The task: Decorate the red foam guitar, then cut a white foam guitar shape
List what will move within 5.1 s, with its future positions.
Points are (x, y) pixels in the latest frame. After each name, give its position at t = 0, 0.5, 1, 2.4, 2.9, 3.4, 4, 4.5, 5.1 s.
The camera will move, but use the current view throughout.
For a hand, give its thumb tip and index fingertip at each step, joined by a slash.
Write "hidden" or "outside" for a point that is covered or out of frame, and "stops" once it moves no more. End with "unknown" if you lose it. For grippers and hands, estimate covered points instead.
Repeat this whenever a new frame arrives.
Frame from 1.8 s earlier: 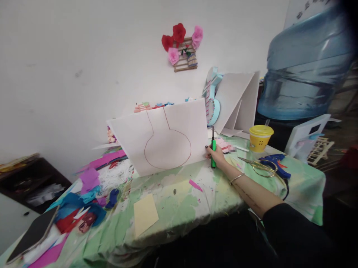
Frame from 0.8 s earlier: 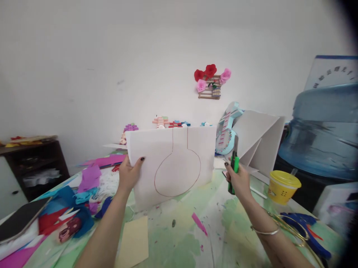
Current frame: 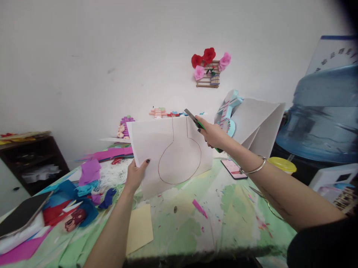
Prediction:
left hand: (149, 158)/(146, 156) (149, 159)/(146, 156) (149, 159)/(146, 156) (149, 160)/(147, 156) (149, 160)/(147, 156) (150, 160)/(147, 157) (150, 161)/(147, 158) (145, 154)/(138, 146) (186, 118)/(183, 121)
right hand: (199, 131)/(196, 117) (198, 130)/(193, 117) (199, 128)/(195, 117) (198, 130)/(197, 126) (197, 129)/(195, 125) (197, 129)/(196, 128) (197, 130)/(197, 129) stops

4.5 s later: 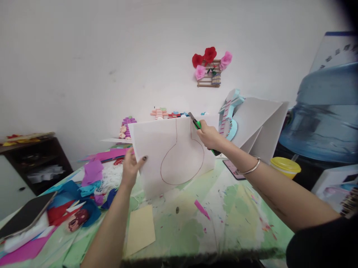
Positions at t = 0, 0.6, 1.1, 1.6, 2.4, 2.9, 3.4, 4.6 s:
white foam board with guitar outline: (176, 153) (178, 154) (183, 153) stops
green utility knife: (202, 131) (203, 131) (204, 130) (205, 132) (205, 134) (204, 135) (204, 137) (205, 138)
left hand: (147, 155)/(140, 147) (187, 118)/(184, 121) (191, 119)/(189, 120) stops
right hand: (200, 131)/(199, 129) (201, 132)/(200, 130) (202, 130)/(201, 128) (202, 131)/(202, 129) (201, 135)/(202, 132) (201, 136)/(201, 133) (200, 138)/(201, 134) (203, 140)/(203, 139)

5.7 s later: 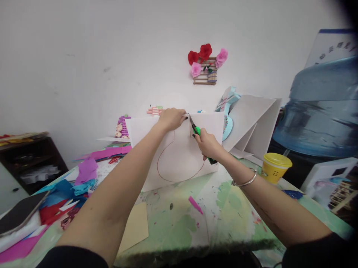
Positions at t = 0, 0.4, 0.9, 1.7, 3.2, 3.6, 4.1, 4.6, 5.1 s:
green utility knife: (200, 136) (200, 135) (199, 136) (199, 140) (197, 147) (197, 149) stops
right hand: (195, 135)/(198, 137) (195, 132)/(197, 135) (195, 133)/(196, 134) (195, 139)/(196, 140) (194, 148)/(195, 147) (194, 149)/(195, 148) (194, 151)/(195, 150) stops

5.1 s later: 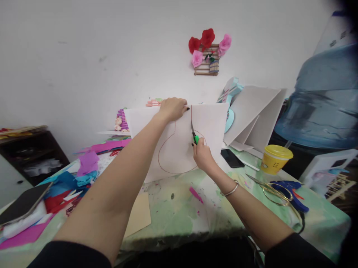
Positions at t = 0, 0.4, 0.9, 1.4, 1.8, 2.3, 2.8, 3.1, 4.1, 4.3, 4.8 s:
green utility knife: (198, 143) (199, 143) (201, 132) (203, 105) (191, 108) (183, 118) (182, 119) (182, 119) (181, 122) stops
left hand: (186, 107)/(184, 108) (186, 107)/(184, 108) (187, 107)/(184, 108) (186, 111)/(180, 108) (160, 116)/(157, 109) (161, 116)/(162, 106) (162, 116)/(163, 105) (161, 116)/(162, 106) (161, 116)/(162, 107) stops
right hand: (194, 144)/(195, 144) (195, 143)/(195, 143) (197, 130)/(198, 132) (198, 101)/(200, 104) (187, 107)/(187, 102) (179, 116)/(176, 101) (178, 116)/(175, 102) (177, 116)/(175, 103) (177, 118)/(174, 107) (177, 119)/(175, 108) (177, 122)/(175, 111)

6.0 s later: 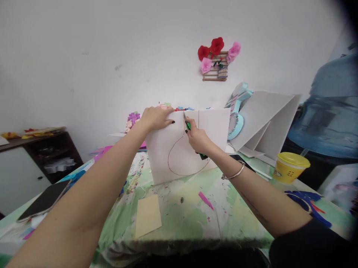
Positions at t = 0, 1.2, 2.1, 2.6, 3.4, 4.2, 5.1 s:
green utility knife: (192, 132) (192, 139) (192, 146) stops
right hand: (188, 130)/(187, 120) (189, 137)/(187, 125) (190, 144)/(188, 132) (189, 146)/(187, 135) (190, 148)/(189, 136) (189, 142)/(187, 133) (189, 145)/(187, 136)

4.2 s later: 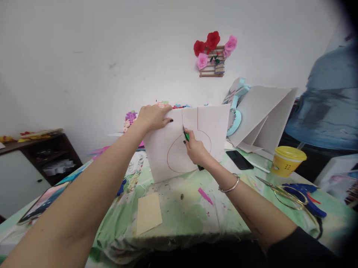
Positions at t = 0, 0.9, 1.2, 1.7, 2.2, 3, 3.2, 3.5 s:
green utility knife: (190, 143) (191, 145) (191, 145) (191, 144) (190, 143) (223, 97) (225, 102) (221, 102)
left hand: (171, 119)/(168, 111) (171, 119)/(168, 112) (171, 119)/(168, 112) (171, 119)/(170, 111) (171, 119)/(170, 111) (173, 119)/(171, 112) (175, 119)/(172, 110) (190, 115)/(184, 108)
right hand: (187, 139)/(185, 131) (187, 142)/(185, 133) (188, 142)/(186, 133) (187, 141)/(185, 132) (187, 140)/(185, 130) (212, 100)/(220, 87) (214, 108)/(220, 101) (213, 108)/(217, 101)

